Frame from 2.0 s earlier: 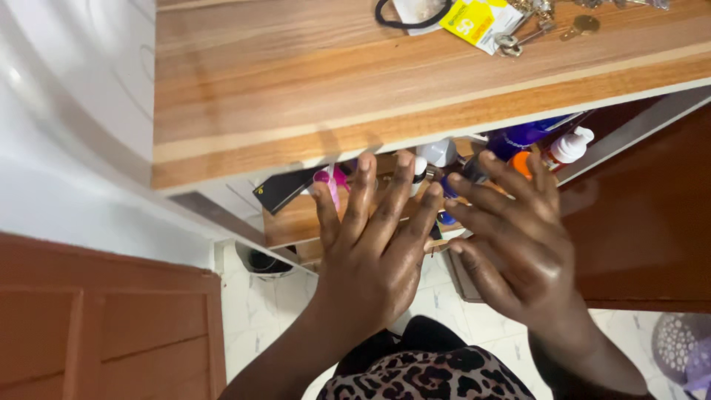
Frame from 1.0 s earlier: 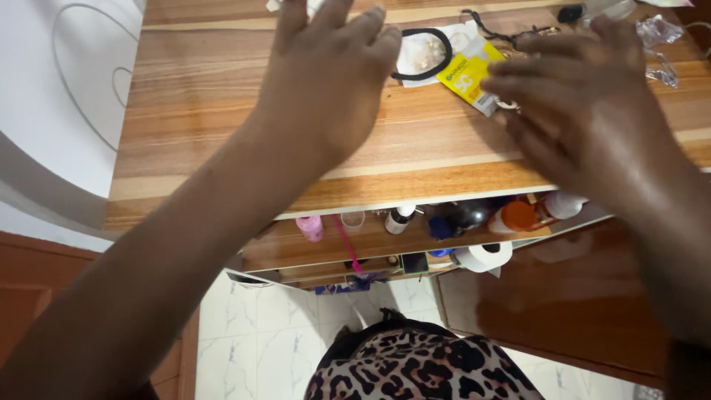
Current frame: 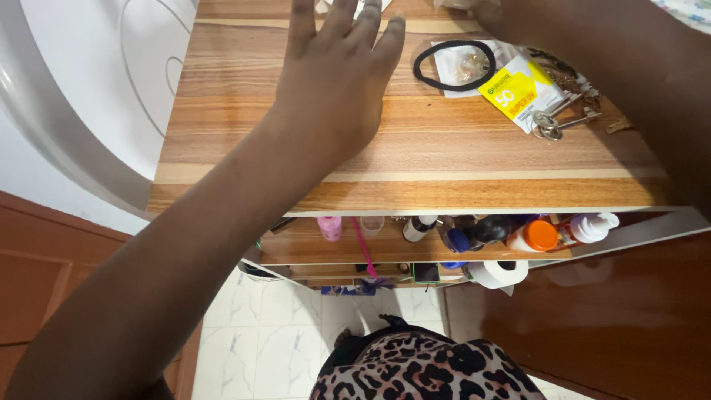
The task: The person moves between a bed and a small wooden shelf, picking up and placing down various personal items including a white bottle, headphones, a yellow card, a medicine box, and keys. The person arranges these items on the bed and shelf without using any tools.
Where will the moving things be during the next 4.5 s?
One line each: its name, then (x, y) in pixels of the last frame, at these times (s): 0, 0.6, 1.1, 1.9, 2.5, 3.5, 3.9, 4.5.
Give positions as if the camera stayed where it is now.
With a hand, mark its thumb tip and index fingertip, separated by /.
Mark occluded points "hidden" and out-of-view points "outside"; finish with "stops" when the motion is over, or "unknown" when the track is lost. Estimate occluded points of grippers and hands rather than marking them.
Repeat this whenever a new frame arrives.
clear plastic toothpick jar: (455, 4) (468, 10) (425, 90) (291, 52) (252, 83) (272, 110) (286, 120) (295, 128)
white Flumox medicine box: (355, 7) (355, 7) (355, 7) (355, 7) (359, 21) (368, 34) (378, 46) (405, 45)
left hand: (367, 73)/(391, 16) (394, 75)/outside (416, 124)/outside (309, 86)/outside (312, 104)/(276, 18) (321, 118)/(288, 45) (336, 119)/(296, 47) (356, 120)/(300, 27)
right hand: (491, 19)/(483, 1) (481, 46)/(517, 1) (421, 130)/(428, 39) (412, 37)/outside (376, 33)/(353, 12) (376, 67)/(355, 21) (388, 58)/(373, 31) (430, 18)/(462, 14)

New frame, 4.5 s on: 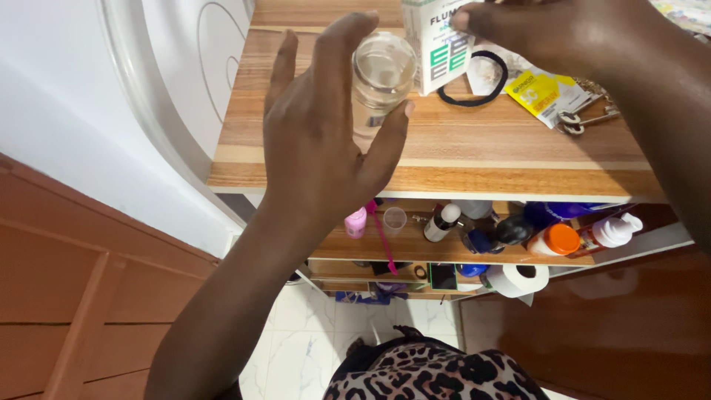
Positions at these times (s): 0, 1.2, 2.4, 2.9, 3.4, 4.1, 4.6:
clear plastic toothpick jar: (381, 80) (428, 105) (497, 111) (517, 108) (471, 59) (408, 87) (430, 100)
white Flumox medicine box: (441, 47) (496, 93) (592, 77) (627, 57) (593, 14) (487, 50) (511, 64)
left hand: (400, 106)/(362, 24) (432, 138)/(427, 62) (509, 135)/(503, 71) (527, 127)/(526, 70) (478, 84)/(482, 22) (430, 99)/(408, 46) (445, 115)/(431, 58)
right hand: (461, 27)/(489, 24) (512, 96)/(522, 30) (649, 69)/(668, 30) (707, 77)/(701, 68) (697, 69)/(700, 45) (513, 80)/(503, 60) (551, 47)/(551, 29)

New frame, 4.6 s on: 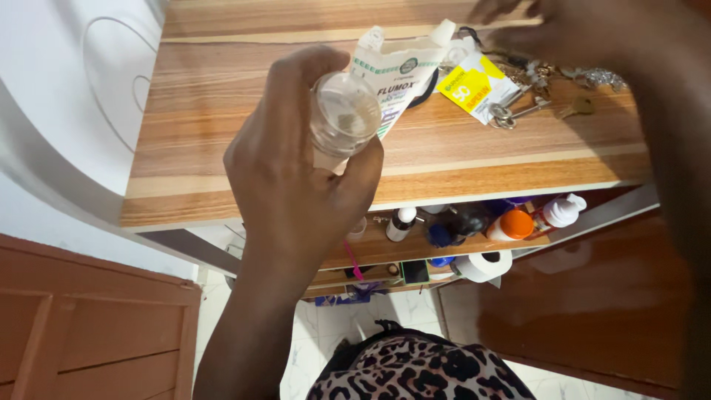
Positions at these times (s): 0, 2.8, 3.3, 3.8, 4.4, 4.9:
clear plastic toothpick jar: (343, 116) (234, 236) (188, 322) outside outside outside
white Flumox medicine box: (398, 83) (295, 193) (247, 275) outside outside outside
black hair tie: (420, 89) (328, 52) (166, 226) outside outside outside
white card with gold jewelry: (454, 56) (405, 53) (304, 138) (250, 264) outside outside
left hand: (364, 128)/(334, 73) (268, 239)/(217, 182) (235, 305)/(167, 277) outside outside outside
right hand: (478, 41)/(476, 22) (392, 32)/(395, 24) (288, 101)/(287, 75) (244, 246)/(222, 226) outside outside

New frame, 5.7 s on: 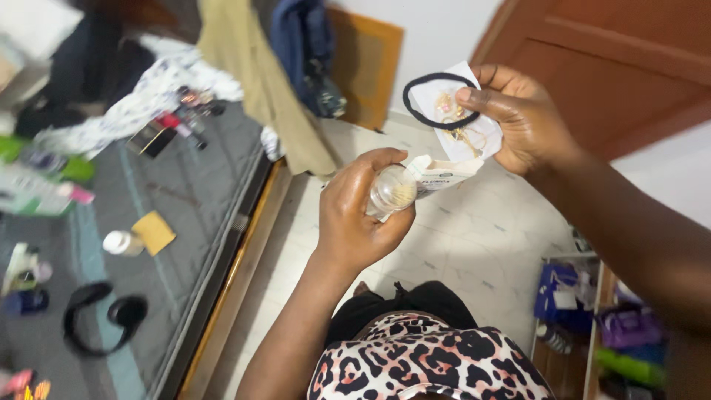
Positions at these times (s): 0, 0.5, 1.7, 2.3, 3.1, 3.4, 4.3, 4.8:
clear plastic toothpick jar: (391, 191) (254, 202) (174, 175) (91, 180) (65, 198) (75, 196) (77, 252) (99, 248)
white Flumox medicine box: (442, 173) (267, 171) (175, 142) (86, 147) (55, 172) (62, 177) (172, 221) (148, 221)
black hair tie: (441, 101) (295, 110) (214, 118) (144, 121) (99, 144) (97, 172) (179, 210) (164, 201)
white card with gold jewelry: (455, 113) (311, 116) (231, 125) (159, 128) (111, 152) (108, 174) (186, 216) (172, 205)
left hand: (405, 197)/(398, 158) (270, 204)/(245, 174) (191, 158)/(168, 162) (110, 162)/(90, 166) (77, 184)/(68, 187) (85, 188)/(73, 191) (91, 237)/(77, 243) (112, 234)/(102, 238)
right hand: (464, 92)/(459, 81) (309, 101)/(302, 94) (220, 113)/(215, 115) (150, 117)/(148, 119) (102, 137)/(103, 143) (100, 162)/(101, 165) (184, 206)/(183, 211) (168, 195)/(173, 194)

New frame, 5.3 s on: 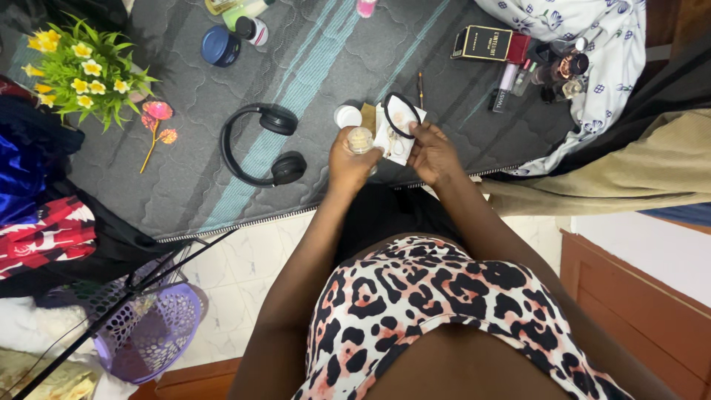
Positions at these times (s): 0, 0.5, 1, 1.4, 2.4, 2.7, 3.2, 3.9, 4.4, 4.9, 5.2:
clear plastic toothpick jar: (359, 141) (366, 147) (366, 144) (371, 140) (363, 143) (366, 134) (376, 132) (387, 133) (393, 135) (398, 134) (392, 124)
black hair tie: (402, 116) (413, 115) (415, 122) (424, 126) (438, 139) (426, 162) hidden hidden hidden hidden hidden
white card with gold jewelry: (398, 130) (409, 129) (411, 137) (408, 137) (399, 140) (399, 130) (405, 131) (414, 140) (419, 144) (422, 142) (418, 129)
left hand: (381, 149)/(369, 134) (387, 157)/(378, 144) (391, 151)/(378, 139) (394, 148)/(382, 134) (387, 146)/(376, 134) (391, 137)/(381, 126) (401, 135)/(385, 120) (412, 140)/(397, 124) (416, 144)/(405, 130) (417, 144)/(405, 126) (414, 134)/(401, 114)
right hand: (412, 125)/(417, 128) (420, 124)/(415, 122) (420, 135)/(418, 132) (435, 145)/(418, 141) (444, 149)/(444, 143) (420, 175)/(422, 152) (412, 162)/(412, 160) (430, 151)/(424, 139) (431, 152)/(431, 139) (426, 145)/(433, 142) (430, 142)/(435, 132)

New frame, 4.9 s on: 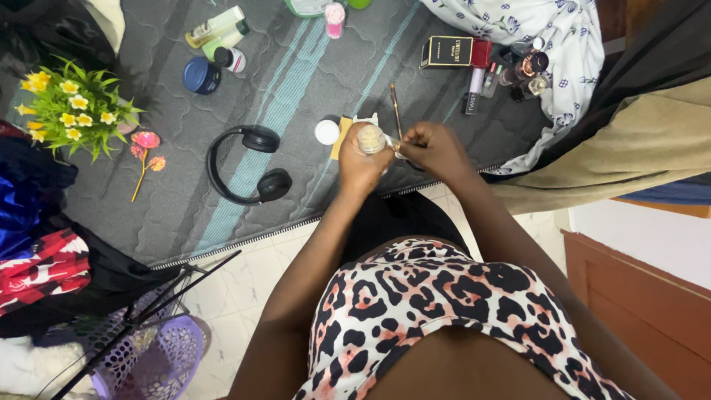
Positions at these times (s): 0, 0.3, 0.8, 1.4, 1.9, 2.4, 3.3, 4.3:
clear plastic toothpick jar: (371, 140) (363, 130) (369, 136) (364, 141) (369, 137) (375, 140) (393, 139) (302, 92)
black hair tie: hidden hidden hidden hidden hidden hidden (425, 133) (336, 65)
white card with gold jewelry: (394, 146) (388, 133) (388, 141) (385, 144) (408, 129) (427, 143) (414, 120) (417, 114)
left hand: (389, 148)/(377, 131) (385, 138)/(371, 120) (389, 147)/(376, 128) (388, 151)/(372, 131) (393, 146)/(376, 125) (387, 153)/(378, 127) (400, 157)/(394, 124) (313, 102)/(292, 77)
right hand: (398, 147)/(405, 144) (400, 144)/(404, 134) (397, 143)/(402, 137) (393, 154)/(392, 146) (427, 141)/(427, 136) (443, 143)/(443, 143) (445, 130)/(436, 117) (347, 79)/(333, 74)

